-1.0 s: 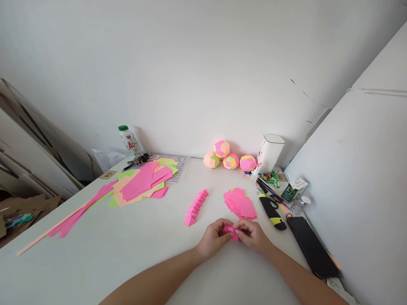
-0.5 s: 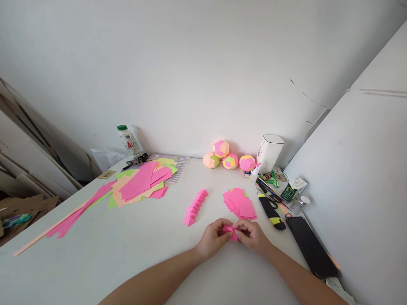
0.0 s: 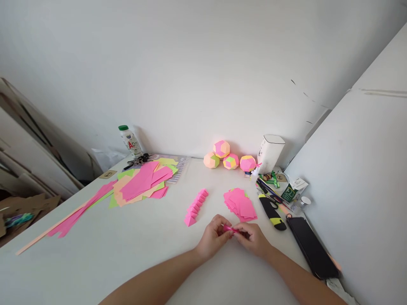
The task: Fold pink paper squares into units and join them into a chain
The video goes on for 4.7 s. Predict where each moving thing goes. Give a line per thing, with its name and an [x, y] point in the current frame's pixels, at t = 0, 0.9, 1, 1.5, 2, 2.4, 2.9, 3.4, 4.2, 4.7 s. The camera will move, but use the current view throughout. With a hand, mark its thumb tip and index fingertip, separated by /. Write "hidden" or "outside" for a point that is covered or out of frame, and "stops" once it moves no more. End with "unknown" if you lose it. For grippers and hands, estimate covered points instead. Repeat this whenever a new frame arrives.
folded pink paper unit: [231, 230] [234, 230] [234, 230] [233, 232] [233, 232] [234, 236] [236, 237] [234, 227] [230, 227] [231, 226]
left hand: [234, 230]/[230, 228] [233, 232]/[233, 235] [233, 232]/[234, 236] [234, 233]/[235, 236] [233, 234]/[231, 238] [231, 236]/[228, 238] [234, 237]/[224, 240] [229, 223]/[221, 237] [229, 222]/[228, 233] [229, 222]/[228, 234]
right hand: [234, 233]/[231, 232] [234, 232]/[233, 233] [234, 232]/[233, 234] [234, 232]/[236, 235] [234, 235]/[234, 237] [236, 237]/[237, 243] [236, 238]/[240, 245] [238, 228]/[238, 237] [235, 236]/[230, 230] [238, 233]/[233, 229]

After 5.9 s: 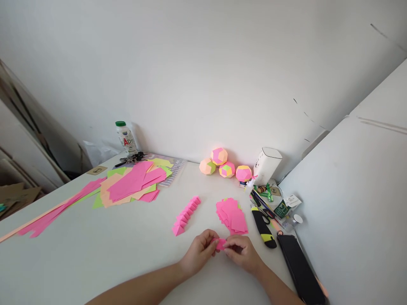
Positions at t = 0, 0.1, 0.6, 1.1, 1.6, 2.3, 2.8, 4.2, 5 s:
left hand: [219, 239]/[218, 244] [219, 239]/[218, 244] [219, 239]/[218, 237] [218, 239]/[219, 241] [217, 237]/[219, 233] [218, 243]/[225, 237] [218, 244]/[223, 236] [219, 249]/[217, 254] [220, 249]/[215, 254]

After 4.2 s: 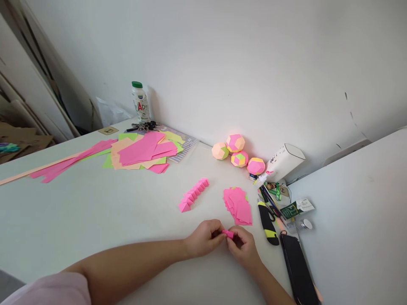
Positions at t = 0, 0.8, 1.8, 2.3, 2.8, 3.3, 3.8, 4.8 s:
left hand: [225, 236]/[222, 240] [225, 236]/[220, 239] [228, 230]/[225, 234] [227, 227]/[223, 233] [225, 229]/[227, 234] [226, 236]/[226, 241] [222, 236]/[231, 225] [220, 241]/[231, 231]
right hand: [229, 237]/[228, 241] [230, 237]/[231, 241] [231, 235]/[235, 237] [230, 237]/[232, 241] [228, 238]/[226, 242] [229, 237]/[228, 240] [227, 237]/[226, 238] [231, 240]/[230, 233]

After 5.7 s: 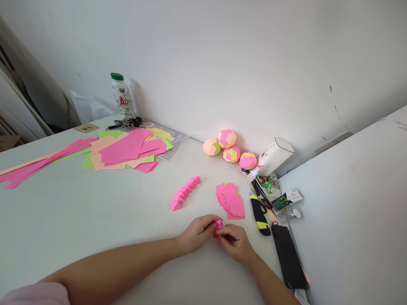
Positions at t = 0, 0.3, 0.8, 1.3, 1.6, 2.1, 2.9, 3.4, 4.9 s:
left hand: [217, 225]/[222, 230] [218, 227]/[224, 227] [217, 230]/[222, 219] [218, 230]/[225, 228] [217, 235]/[223, 236] [216, 233]/[225, 220] [216, 235]/[225, 222] [215, 230]/[223, 220] [219, 297]/[229, 280]
right hand: [222, 239]/[215, 237] [219, 240]/[214, 240] [222, 232]/[218, 235] [222, 233]/[220, 234] [222, 231]/[225, 231] [219, 235]/[218, 235] [222, 236]/[222, 239] [226, 233]/[225, 235] [228, 222]/[228, 226]

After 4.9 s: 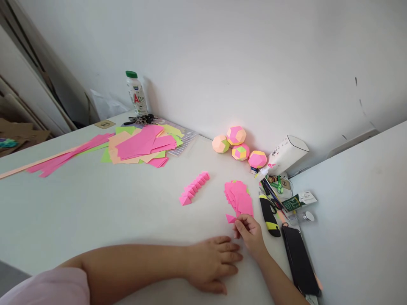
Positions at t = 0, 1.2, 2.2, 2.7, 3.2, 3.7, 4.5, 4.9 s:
folded pink paper unit: [231, 219] [182, 203] stops
stack of pink and green paper squares: [238, 198] [238, 198] [238, 198] [236, 197] [238, 212] [239, 209] [247, 217] [232, 234]
right hand: [237, 220]/[237, 223] [192, 206]/[189, 207] [241, 216]/[248, 201] [227, 200]/[230, 187] [242, 209]/[239, 200] [236, 211]/[238, 198] [248, 204]/[245, 199] [233, 221]/[230, 202]

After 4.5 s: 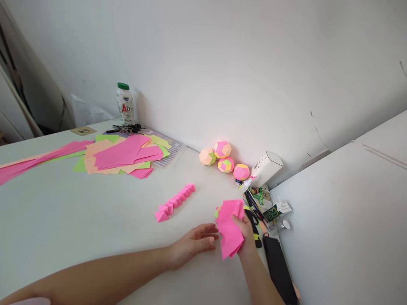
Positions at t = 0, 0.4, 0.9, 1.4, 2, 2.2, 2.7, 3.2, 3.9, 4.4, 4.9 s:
stack of pink and green paper squares: [230, 227] [216, 244] [215, 237] [215, 237] [215, 236] [213, 235] [212, 237] [213, 236] [213, 237] [214, 240] [214, 242]
left hand: [216, 239]/[221, 229] [215, 234]/[220, 231] [213, 234]/[216, 227] [211, 239]/[214, 225] [210, 239]/[215, 226] [209, 237]/[213, 226] [213, 237]/[215, 224] [212, 238]/[214, 223] [214, 238]/[215, 223] [215, 238]/[217, 226] [213, 241]/[216, 227]
right hand: [231, 215]/[229, 210] [216, 233]/[214, 214] [226, 223]/[232, 211] [225, 228]/[231, 221] [235, 216]/[235, 220] [218, 230]/[217, 235] [223, 228]/[219, 225] [226, 222]/[229, 213] [230, 224]/[231, 224] [239, 214]/[241, 206] [222, 236]/[218, 220]

